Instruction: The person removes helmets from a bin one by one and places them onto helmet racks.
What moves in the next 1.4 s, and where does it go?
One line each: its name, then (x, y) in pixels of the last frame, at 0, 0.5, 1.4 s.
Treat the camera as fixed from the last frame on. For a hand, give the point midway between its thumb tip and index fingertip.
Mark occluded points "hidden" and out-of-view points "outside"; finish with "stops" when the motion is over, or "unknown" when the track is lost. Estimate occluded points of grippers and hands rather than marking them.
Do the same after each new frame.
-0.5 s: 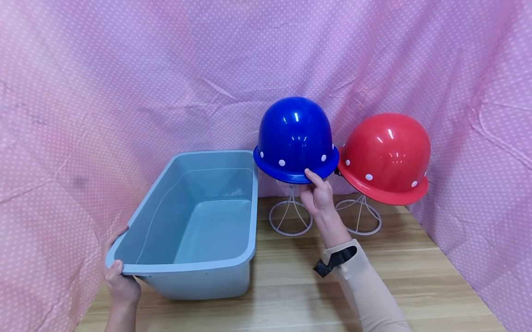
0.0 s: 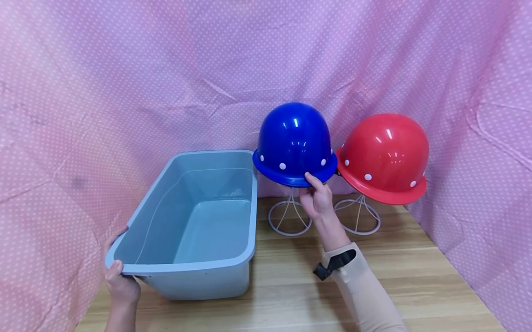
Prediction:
right hand: (308, 167) (307, 171) (304, 183)

